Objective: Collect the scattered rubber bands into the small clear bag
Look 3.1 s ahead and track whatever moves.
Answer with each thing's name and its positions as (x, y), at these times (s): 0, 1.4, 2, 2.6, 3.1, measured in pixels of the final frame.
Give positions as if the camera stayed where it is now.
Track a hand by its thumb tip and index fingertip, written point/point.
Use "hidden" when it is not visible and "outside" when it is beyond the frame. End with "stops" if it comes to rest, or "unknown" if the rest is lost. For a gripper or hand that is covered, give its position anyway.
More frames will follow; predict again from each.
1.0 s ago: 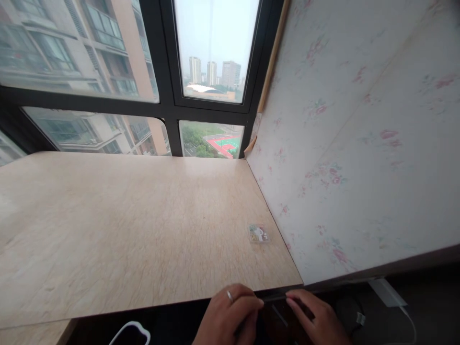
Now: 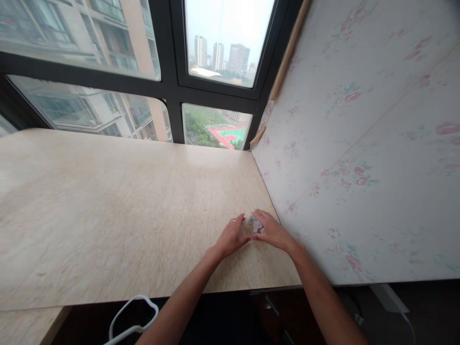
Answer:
clear plastic box base: (252, 226) (133, 236) (90, 243) (67, 220) hidden
clear plastic lid with white label: (254, 224) (143, 233) (165, 207) (241, 224) (265, 224)
bunch of colored rubber bands: (252, 226) (126, 238) (83, 246) (91, 221) (91, 221)
left hand: (249, 239)/(246, 214) (125, 250)/(125, 226) (55, 251)/(79, 237) (77, 210)/(61, 210) unknown
right hand: (256, 234)/(251, 214) (135, 250)/(127, 231) (158, 216)/(159, 206) (240, 225)/(237, 219) (272, 223)/(263, 220)

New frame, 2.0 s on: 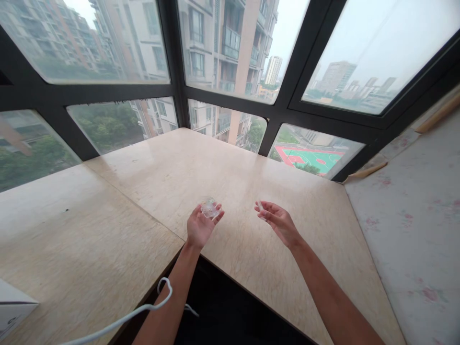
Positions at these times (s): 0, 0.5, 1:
clear plastic box base: (210, 208) (197, 186) hidden
clear plastic lid with white label: (259, 206) (326, 263) (368, 284)
bunch of colored rubber bands: (209, 208) (209, 193) (209, 193)
left hand: (201, 204)/(209, 201) (205, 183)/(196, 180) unknown
right hand: (262, 212)/(260, 203) (332, 264)/(323, 254) (384, 289)/(366, 276)

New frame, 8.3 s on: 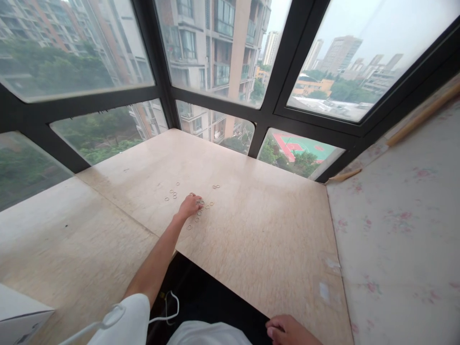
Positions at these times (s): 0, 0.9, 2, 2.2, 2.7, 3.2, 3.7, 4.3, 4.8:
bunch of colored rubber bands: (193, 207) (198, 212) (198, 212) (198, 212) (198, 212) (198, 212) (199, 215) (191, 210) (192, 211)
left hand: (202, 207)/(202, 201) (197, 183)/(196, 183) (204, 183)/(202, 183) (197, 184)/(195, 183) (193, 189)/(194, 186) (231, 228)/(231, 217) (207, 226)/(210, 220) (195, 215)/(194, 207) (196, 211)/(196, 205)
right hand: (269, 332)/outside (247, 312)/(245, 320) (246, 306)/(245, 315) (245, 305)/(246, 314) (245, 304)/(246, 313) (245, 304)/(246, 314) (247, 300)/(246, 306) (242, 291)/(245, 300) (243, 289)/(245, 298)

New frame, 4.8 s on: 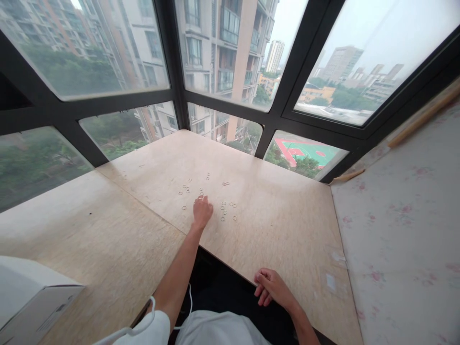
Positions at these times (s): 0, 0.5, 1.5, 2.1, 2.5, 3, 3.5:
clear plastic lid with white label: (331, 283) (331, 283) (331, 283) (331, 283) (331, 283) (331, 278) (315, 261)
left hand: (209, 203)/(208, 197) (199, 200)/(200, 202) (261, 228)/(263, 229) (261, 252)/(260, 256) stops
right hand: (254, 273)/(256, 282) (256, 272)/(257, 280) (260, 274)/(256, 278) (259, 275)/(256, 280) (296, 270)/(289, 268) (326, 283)/(350, 273) (305, 260)/(326, 251)

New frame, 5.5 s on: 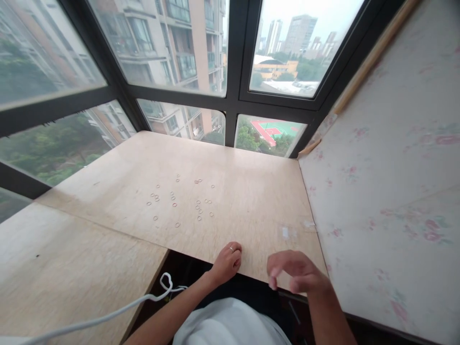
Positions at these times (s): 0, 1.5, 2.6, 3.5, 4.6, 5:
red rubber band: (197, 182) (197, 182) (192, 187) (193, 187) (276, 222) (283, 229)
left hand: (237, 260)/(238, 267) (192, 189)/(193, 186) (192, 186)/(193, 189) (191, 187)/(193, 189) (275, 219)/(274, 222) (279, 219)/(281, 221)
right hand: (283, 275)/(273, 273) (249, 236)/(249, 235) (250, 236)/(248, 235) (250, 236)/(248, 235) (256, 242)/(251, 240) (256, 242)/(251, 242)

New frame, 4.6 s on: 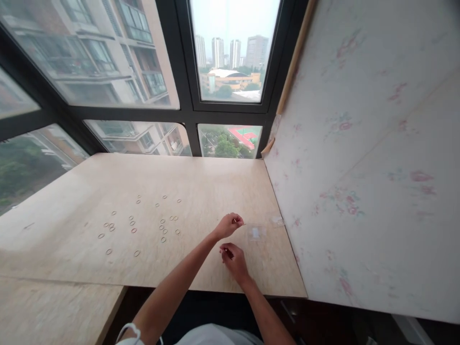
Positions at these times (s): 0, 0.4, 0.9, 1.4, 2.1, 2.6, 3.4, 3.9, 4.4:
red rubber band: (244, 224) (252, 230) (252, 230) (252, 230) hidden hidden hidden hidden hidden
dark green rubber band: (179, 201) (179, 201) (179, 201) (179, 201) (179, 201) (179, 205) (195, 214) (245, 218) (254, 226)
left hand: (241, 223)/(241, 225) (246, 221)/(249, 222) (217, 228)/(220, 228) (209, 238)/(214, 239) (208, 238)/(213, 239) stops
right hand: (223, 252)/(219, 250) (224, 251)/(219, 252) (221, 252)/(218, 252) (198, 218)/(198, 217) (181, 207)/(185, 203) (182, 209)/(181, 203) (194, 215)/(195, 214) (243, 217)/(245, 218) (255, 227)/(254, 228)

